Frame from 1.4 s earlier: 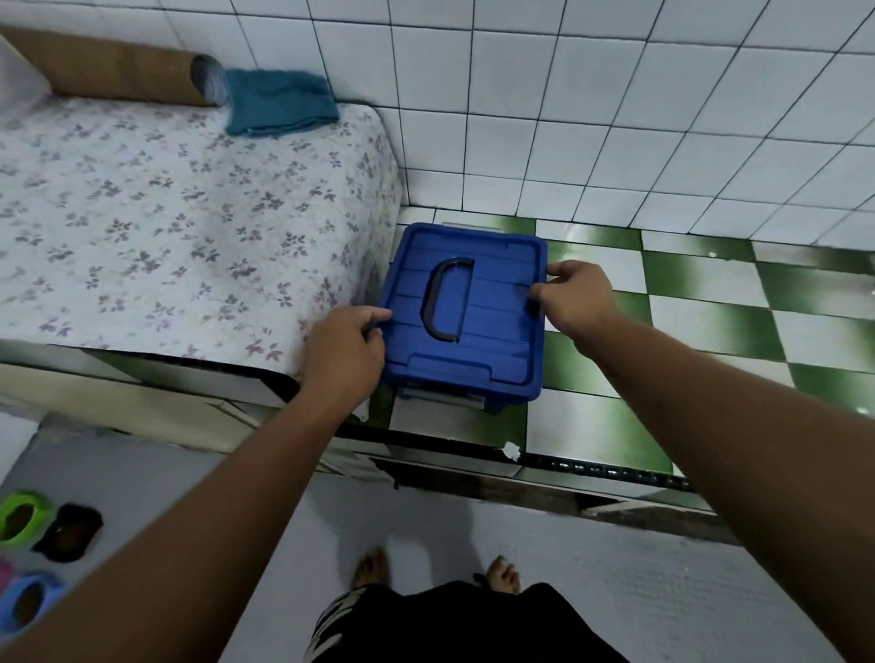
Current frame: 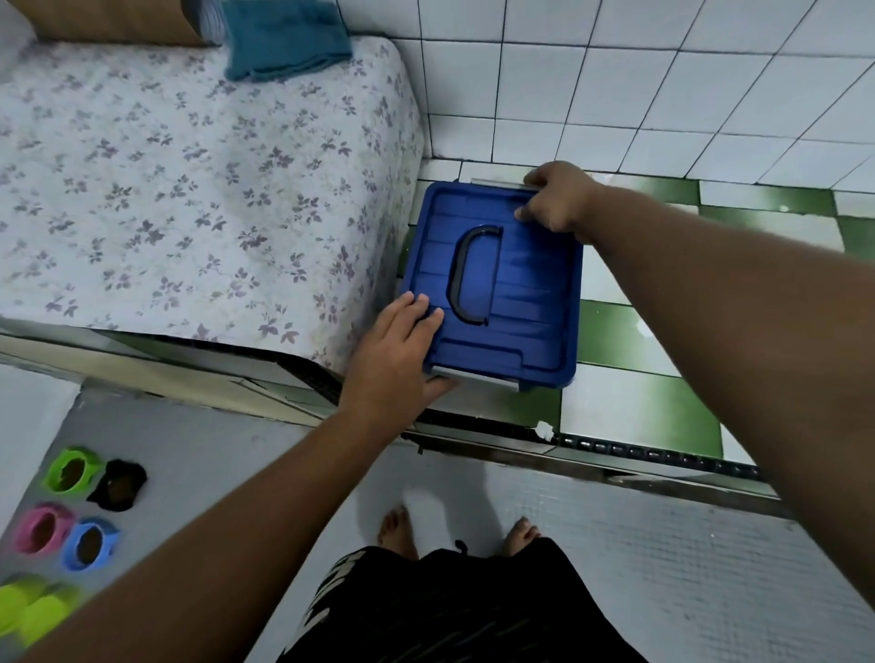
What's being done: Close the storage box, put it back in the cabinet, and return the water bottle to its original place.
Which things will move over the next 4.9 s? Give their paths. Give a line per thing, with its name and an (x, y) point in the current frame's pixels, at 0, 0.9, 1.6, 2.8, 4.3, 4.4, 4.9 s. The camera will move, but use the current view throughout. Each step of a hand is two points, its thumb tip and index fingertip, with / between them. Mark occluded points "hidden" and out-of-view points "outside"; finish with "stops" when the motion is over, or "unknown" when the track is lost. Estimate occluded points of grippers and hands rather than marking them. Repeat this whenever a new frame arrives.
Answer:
blue storage box with black handle: (495, 284) (490, 282) (501, 286) (502, 565) (492, 416) (489, 424) (491, 432)
left hand: (448, 385)/(427, 315) (466, 372)/(433, 311) (421, 341)/(425, 307) outside/(391, 554) (486, 450)/(470, 414) (495, 466)/(480, 426) (538, 542)/(541, 488)
right hand: (514, 214)/(531, 181) (516, 209)/(520, 190) (584, 256)/(606, 222) outside/(619, 633) (502, 446)/(531, 418) (501, 460)/(529, 428) (571, 550)/(576, 508)

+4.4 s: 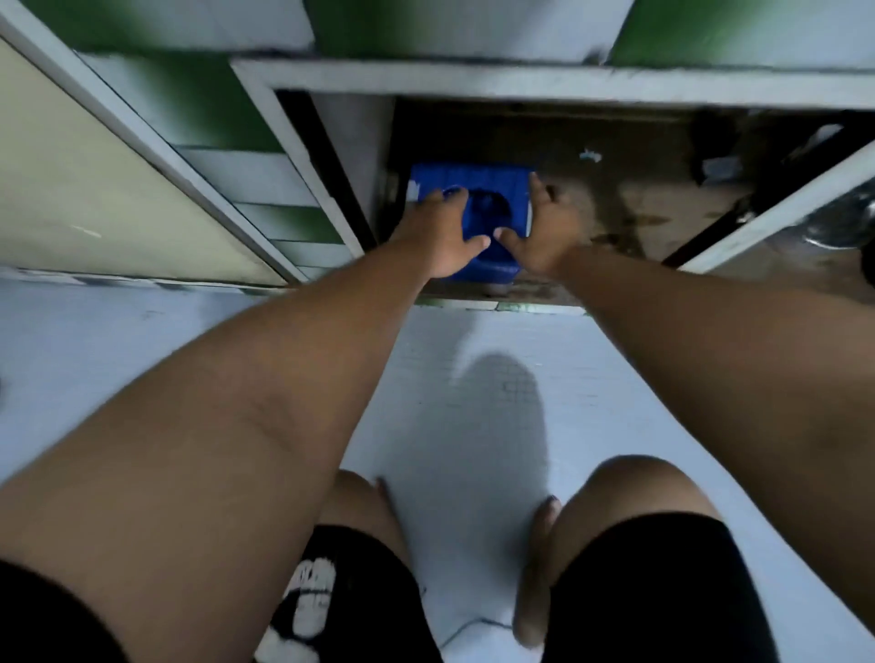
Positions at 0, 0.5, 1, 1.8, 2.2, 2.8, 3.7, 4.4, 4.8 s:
clear water bottle with green label and white cap: hidden outside outside outside outside outside outside outside (614, 284)
left hand: (490, 237)/(460, 185) outside unknown
right hand: (499, 227)/(541, 171) outside unknown

